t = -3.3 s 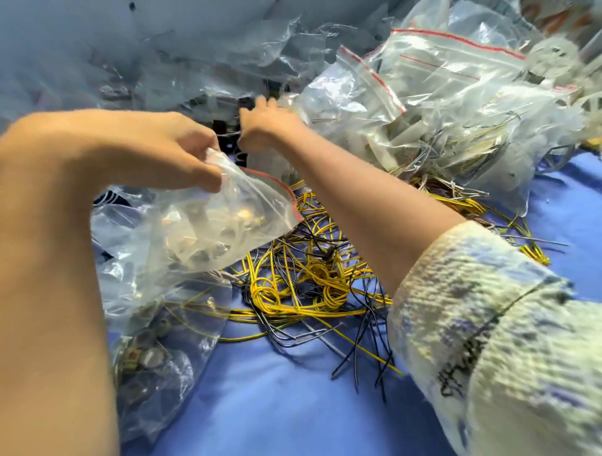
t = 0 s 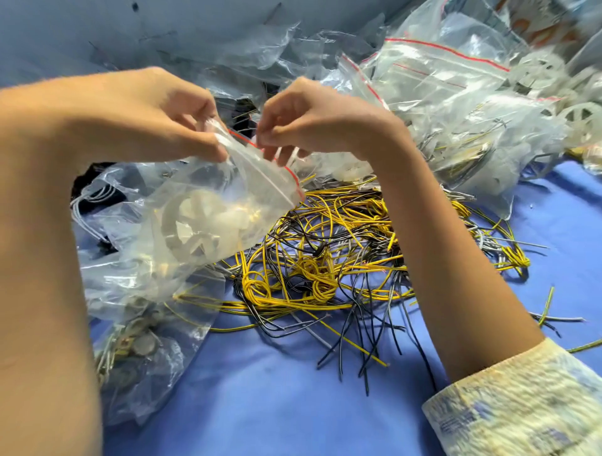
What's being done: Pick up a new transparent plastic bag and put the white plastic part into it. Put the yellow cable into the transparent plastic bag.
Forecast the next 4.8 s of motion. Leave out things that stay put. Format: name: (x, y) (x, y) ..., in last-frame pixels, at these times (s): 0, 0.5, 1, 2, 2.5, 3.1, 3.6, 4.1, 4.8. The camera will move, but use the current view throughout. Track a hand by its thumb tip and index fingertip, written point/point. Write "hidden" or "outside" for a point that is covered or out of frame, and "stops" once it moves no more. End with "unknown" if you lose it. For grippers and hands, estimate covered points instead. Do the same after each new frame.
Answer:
transparent zip bag with white plastic parts: hidden (227, 213) (230, 219) (229, 225) (225, 225) (226, 215) (229, 219) (226, 218) (224, 217)
knotted yellow cable: hidden hidden (289, 174) (248, 122) (247, 109) (228, 97) (268, 28) (296, 5) (220, 177)
right hand: (263, 140)/(256, 151) (314, 199)/(315, 199) (299, 179)/(286, 170) (268, 116)/(257, 117) (267, 125)/(260, 151) (254, 84)/(245, 149) (281, 49)/(264, 32) (307, 40)/(289, 43) (270, 185)/(244, 189)

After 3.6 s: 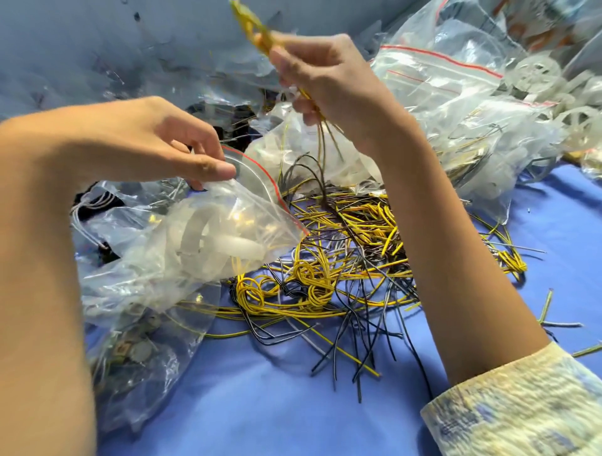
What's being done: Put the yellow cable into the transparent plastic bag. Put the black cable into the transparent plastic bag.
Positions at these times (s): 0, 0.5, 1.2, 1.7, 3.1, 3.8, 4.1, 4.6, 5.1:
transparent zip bag with white plastic parts: (224, 226) (222, 224) (218, 223) (216, 230) (198, 242) (204, 273) (200, 269) (197, 263) (201, 255)
knotted yellow cable: (262, 38) (289, 16) (215, 184) (198, 197) (178, 219) (187, 241) (174, 238) (166, 233) (171, 234)
small black plastic ring: hidden hidden hidden hidden hidden hidden (210, 177) (257, 196) (247, 204)
left hand: (231, 155)/(229, 162) (217, 142)/(218, 148) (243, 126)/(232, 139) (256, 129)/(249, 144) (267, 125)/(241, 162) (239, 250)/(207, 237) (225, 248)/(200, 227) (234, 239)/(203, 228) (267, 171)/(249, 175)
right hand: (275, 58)/(258, 42) (300, 50)/(282, 52) (264, 191)/(239, 196) (261, 211)/(235, 204) (221, 219)/(224, 211) (222, 173)/(211, 172) (224, 183)/(216, 178) (247, 199)/(250, 197) (245, 205)/(244, 210)

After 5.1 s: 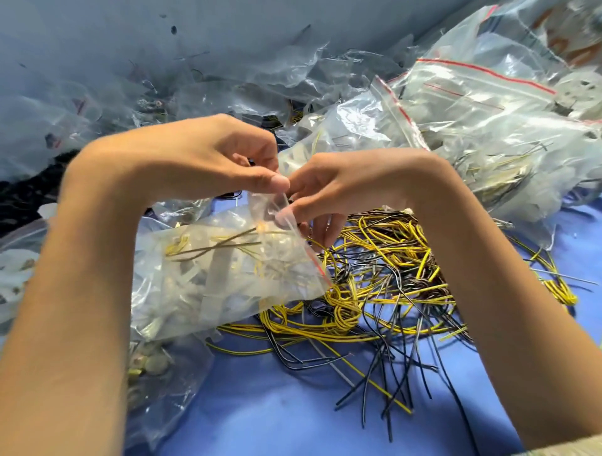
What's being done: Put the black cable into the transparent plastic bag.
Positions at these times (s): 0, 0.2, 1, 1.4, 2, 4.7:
transparent zip bag with white plastic parts: (230, 271) (233, 263) (237, 254) (229, 249) (228, 262) (229, 269)
knotted yellow cable: (202, 247) (200, 245) (206, 245) (192, 241) (185, 253) (211, 255)
small black plastic ring: (276, 218) (272, 221) (251, 235) (252, 244) hidden hidden
left hand: (305, 188)/(282, 189) (306, 170)/(285, 173) (307, 149)/(290, 151) (312, 153)/(293, 152) (270, 200)/(249, 191) (268, 222)/(275, 235)
right hand: (276, 220)/(274, 225) (286, 243)/(265, 229) (265, 221)/(247, 210) (265, 214)/(264, 207) (321, 213)/(311, 212) (338, 271)/(332, 256)

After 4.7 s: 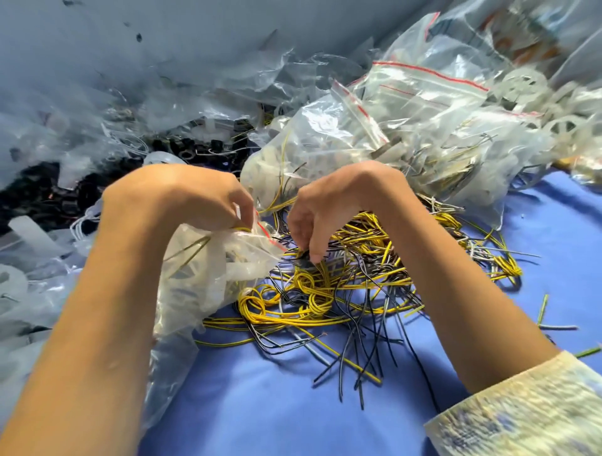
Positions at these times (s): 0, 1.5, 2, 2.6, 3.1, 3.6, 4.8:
transparent zip bag with white plastic parts: (207, 268) (208, 278) (211, 231) (213, 218) (209, 238) (215, 231) (223, 236)
knotted yellow cable: (188, 256) hidden (205, 217) (202, 218) (176, 245) (169, 244) (178, 252)
knotted black cable: (306, 258) (238, 196) (232, 158) (242, 145) (246, 159) (237, 148) (243, 169)
left hand: (242, 221)/(249, 233) (208, 207)/(246, 180) (194, 182)/(220, 174) (209, 134)/(249, 127) (229, 163)/(258, 140) (221, 171)/(263, 132) (231, 181)/(258, 147)
right hand: (311, 262)/(305, 249) (246, 179)/(258, 184) (240, 131)/(241, 118) (266, 143)/(215, 127) (234, 145)/(235, 149) (233, 145)/(227, 148) (243, 166)/(246, 162)

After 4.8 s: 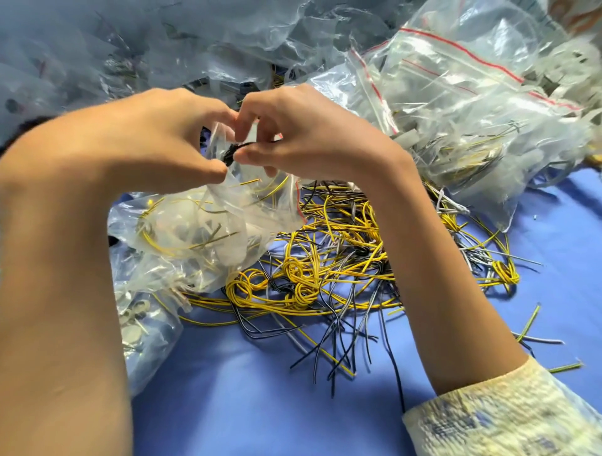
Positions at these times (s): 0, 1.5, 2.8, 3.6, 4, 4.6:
transparent zip bag with white plastic parts: (212, 221) (217, 233) (222, 222) (225, 225) (226, 225) (219, 226)
knotted yellow cable: (165, 235) (172, 248) (171, 243) (182, 255) stops
knotted black cable: (235, 152) hidden (266, 202) (274, 208) (266, 206) (238, 195)
left hand: (222, 165)/(255, 126) (230, 181)/(250, 169) (231, 146)/(261, 124) (279, 128)/(294, 121) (251, 116)/(290, 116) (241, 111)/(296, 119)
right hand: (235, 150)/(240, 143) (232, 155)/(220, 167) (281, 195)/(287, 199) (264, 184)/(264, 185) (275, 182)/(274, 191) (248, 185)/(266, 180)

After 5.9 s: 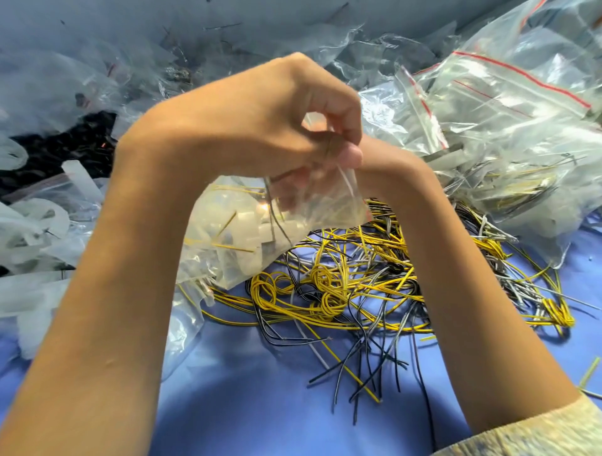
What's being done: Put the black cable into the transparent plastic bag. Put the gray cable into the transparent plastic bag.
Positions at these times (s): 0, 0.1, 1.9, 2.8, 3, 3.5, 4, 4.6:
transparent zip bag with white plastic parts: (254, 218) (254, 221) (252, 231) (216, 224) (219, 220) (244, 240) (254, 230) (265, 229)
knotted yellow cable: (209, 243) (209, 244) (209, 241) (180, 230) (184, 231) (200, 241) (221, 254) (221, 255)
knotted black cable: (269, 213) (268, 214) (259, 236) hidden hidden hidden (259, 216) (261, 222)
knotted gray cable: (307, 338) (307, 338) (307, 338) (307, 338) (295, 334) (308, 277) (346, 138) (339, 132)
left hand: (359, 165)/(343, 166) (359, 156)/(343, 158) (279, 206)/(288, 206) (294, 267)/(303, 248) (296, 271)/(303, 252) (301, 261)/(308, 237) (331, 117)/(339, 107) (323, 124)/(312, 142)

